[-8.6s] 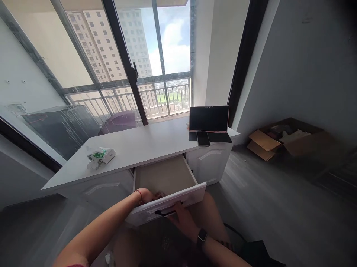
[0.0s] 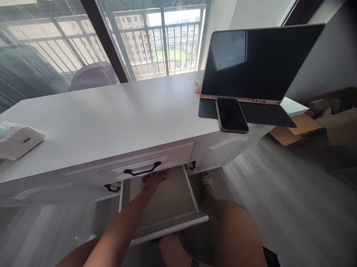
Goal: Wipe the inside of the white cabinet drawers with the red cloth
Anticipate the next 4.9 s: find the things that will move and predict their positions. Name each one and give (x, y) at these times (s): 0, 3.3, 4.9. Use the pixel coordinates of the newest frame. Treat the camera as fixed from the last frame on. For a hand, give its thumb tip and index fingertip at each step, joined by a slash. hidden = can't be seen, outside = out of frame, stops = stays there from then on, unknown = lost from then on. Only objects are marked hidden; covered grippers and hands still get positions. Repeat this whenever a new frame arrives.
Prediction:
white drawer with black handle: (162, 221) (152, 220) (154, 213)
right hand: (165, 228)/(165, 221) (185, 217)/(185, 208) (177, 206)/(181, 207)

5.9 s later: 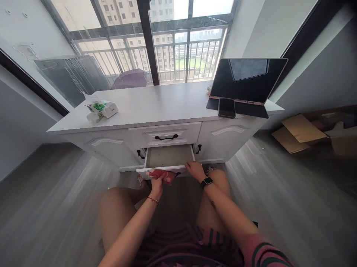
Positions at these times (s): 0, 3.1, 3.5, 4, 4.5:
red cloth with white edge: (163, 176) (160, 185) (162, 216) (168, 220) (182, 213)
white drawer with black handle: (169, 165) (168, 152) stops
right hand: (185, 163)/(188, 168) (169, 186)/(168, 180) (174, 215)/(171, 197) (179, 222)/(175, 202) (194, 214)/(191, 196)

